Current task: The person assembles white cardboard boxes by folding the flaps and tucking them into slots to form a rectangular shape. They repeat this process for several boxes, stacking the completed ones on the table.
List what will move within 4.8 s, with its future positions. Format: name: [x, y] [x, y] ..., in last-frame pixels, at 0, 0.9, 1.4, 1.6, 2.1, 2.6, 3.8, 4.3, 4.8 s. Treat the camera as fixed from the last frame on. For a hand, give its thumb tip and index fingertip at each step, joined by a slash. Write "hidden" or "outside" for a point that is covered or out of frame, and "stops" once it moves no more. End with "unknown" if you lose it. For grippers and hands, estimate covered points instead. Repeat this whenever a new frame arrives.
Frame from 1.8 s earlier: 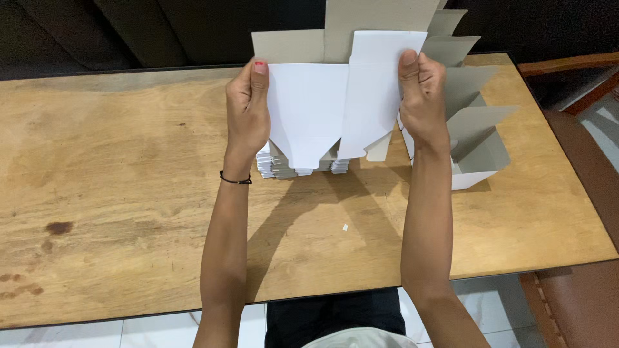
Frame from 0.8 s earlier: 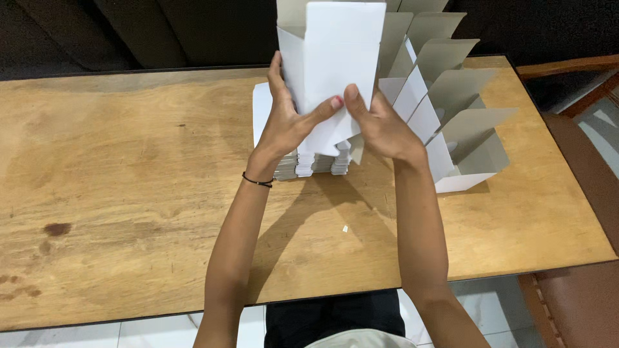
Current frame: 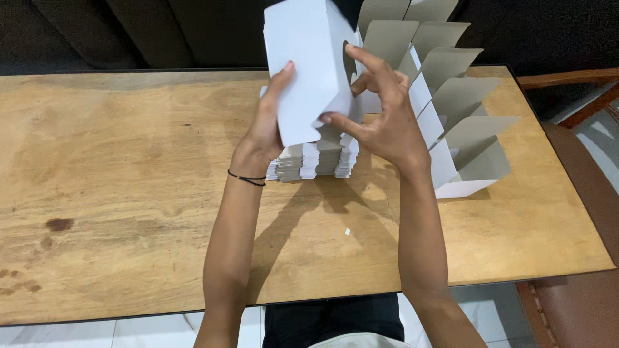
white cardboard box with oval window: [312, 70] [357, 54] [338, 50] [339, 54] [336, 60] [352, 63] [355, 79] [353, 82] [360, 81]
left hand: [291, 70]/[321, 75] [317, 89]/[314, 48] [323, 85]/[298, 48] [318, 90]/[310, 49] [305, 85]/[289, 41] [331, 94]/[280, 39] [342, 100]/[347, 96] [340, 100]/[340, 109] [325, 98]/[329, 110]
right hand: [321, 127]/[349, 57] [385, 64]/[412, 39] [362, 83]/[395, 53] [394, 64]/[392, 60] [351, 77]/[376, 46] [366, 74]/[394, 49] [350, 94]/[347, 97] [358, 97]/[362, 112] [371, 98]/[379, 117]

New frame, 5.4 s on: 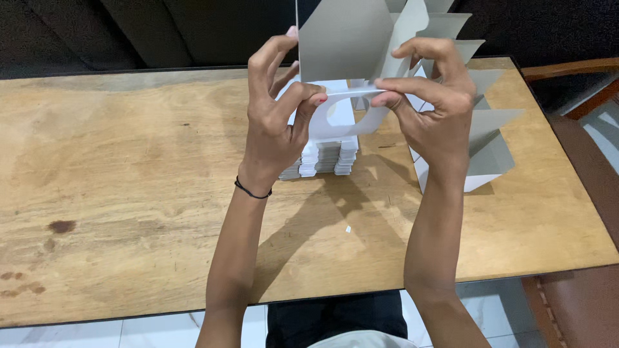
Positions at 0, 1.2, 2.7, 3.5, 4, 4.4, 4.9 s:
left hand: [318, 98]/[316, 107] [354, 116]/[323, 57] [351, 126]/[311, 53] [355, 121]/[326, 65] [360, 123]/[338, 71] [359, 126]/[337, 74] [354, 120]/[305, 53]
right hand: [371, 90]/[375, 87] [366, 87]/[357, 87] [409, 71]/[372, 66] [407, 62]/[385, 54] [419, 55]/[422, 35] [421, 57]/[433, 31] [410, 61]/[407, 36]

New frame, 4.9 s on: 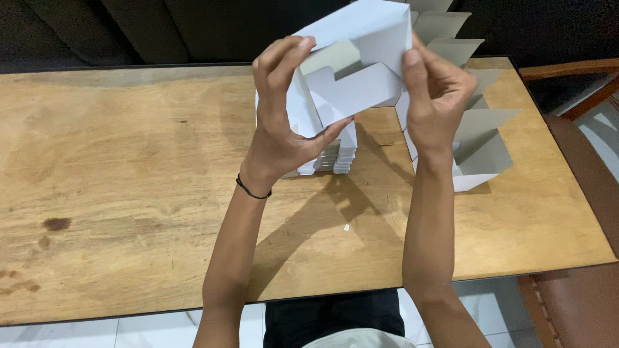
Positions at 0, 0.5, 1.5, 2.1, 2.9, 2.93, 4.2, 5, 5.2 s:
white cardboard box with oval window: [353, 66] [336, 58] [368, 68] [337, 81] [339, 78] [339, 78] [343, 65] [322, 78] [318, 78]
left hand: [354, 118]/[306, 50] [341, 110]/[286, 44] [288, 79]/[325, 56] [308, 75]/[289, 38] [292, 70]/[299, 56] [292, 70]/[295, 54] [294, 73]/[292, 54] [265, 64]/[264, 45] [256, 62]/[264, 49]
right hand: [412, 58]/[408, 34] [396, 62]/[408, 103] [359, 131]/[423, 32] [332, 113]/[378, 53] [333, 102]/[369, 56] [334, 101]/[368, 55] [338, 93]/[387, 50] [325, 109]/[354, 76] [321, 114]/[348, 79]

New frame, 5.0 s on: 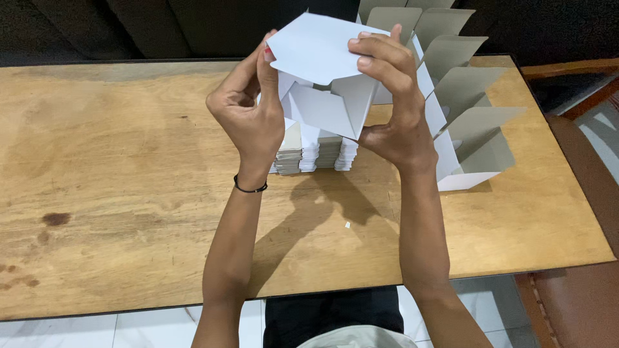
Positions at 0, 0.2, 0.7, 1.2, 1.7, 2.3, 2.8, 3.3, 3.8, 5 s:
white cardboard box with oval window: [329, 73] [325, 74] [367, 49] [314, 56] [314, 53] [317, 58] [319, 67] [320, 70] [321, 72] [342, 78]
left hand: [271, 58]/[270, 40] [262, 56]/[270, 43] [280, 60]/[268, 52] [287, 63]/[297, 61] [304, 74]/[317, 57] [310, 77]/[319, 53] [309, 73]/[319, 57] [304, 73]/[320, 52] [312, 78]/[326, 55] [351, 111]/[346, 81]
right hand: [331, 106]/[362, 72] [326, 110]/[355, 76] [341, 89]/[445, 32] [320, 126]/[347, 72] [348, 80]/[355, 31] [333, 115]/[345, 84] [326, 96]/[346, 73] [337, 92]/[345, 73] [325, 106]/[346, 56] [361, 85]/[374, 64]

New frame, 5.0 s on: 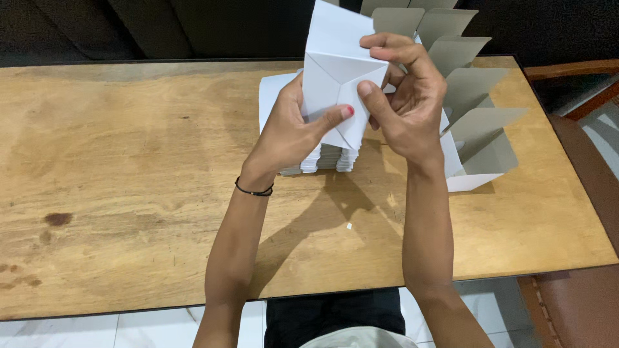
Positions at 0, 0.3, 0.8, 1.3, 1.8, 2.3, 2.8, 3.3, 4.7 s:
white cardboard box with oval window: [342, 77] [327, 58] [341, 60] [314, 51] [331, 56] [313, 54] [302, 53] [305, 51] [288, 46]
left hand: [352, 110]/[347, 80] [343, 91]/[328, 66] [358, 105]/[347, 82] [339, 89]/[329, 69] [351, 99]/[341, 76] [339, 91]/[333, 71] [325, 83]/[312, 67] [329, 84]/[304, 64] [299, 69]/[288, 44]
right hand: [362, 84]/[374, 63] [364, 69]/[373, 23] [382, 70]/[389, 27] [361, 79]/[365, 37] [371, 77]/[381, 35] [367, 81]/[366, 47] [360, 84]/[351, 63] [353, 81]/[351, 66] [349, 81]/[344, 51]

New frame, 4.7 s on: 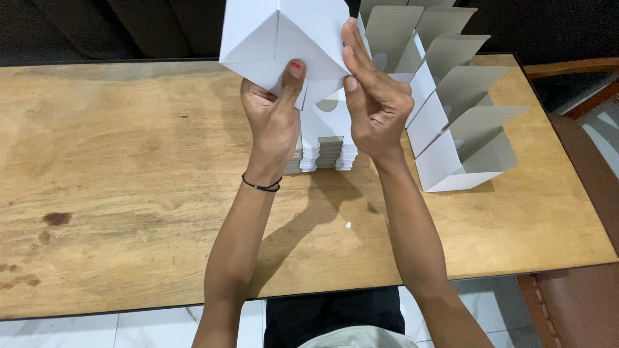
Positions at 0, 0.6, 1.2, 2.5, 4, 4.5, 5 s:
white cardboard box with oval window: [288, 46] [361, 61] [383, 68] [406, 81] [396, 84] stops
left hand: [299, 69]/[288, 44] [335, 97]/[330, 105] [364, 132]/[332, 43] [392, 136]/[375, 88] [378, 131]/[364, 102] [341, 101]/[355, 88] [283, 100]/[254, 80]
right hand: [349, 81]/[344, 51] [425, 74]/[380, 44] [370, 110]/[472, 17] [406, 117]/[404, 114] [400, 123]/[396, 101] [352, 101]/[357, 95] [341, 102]/[356, 93]

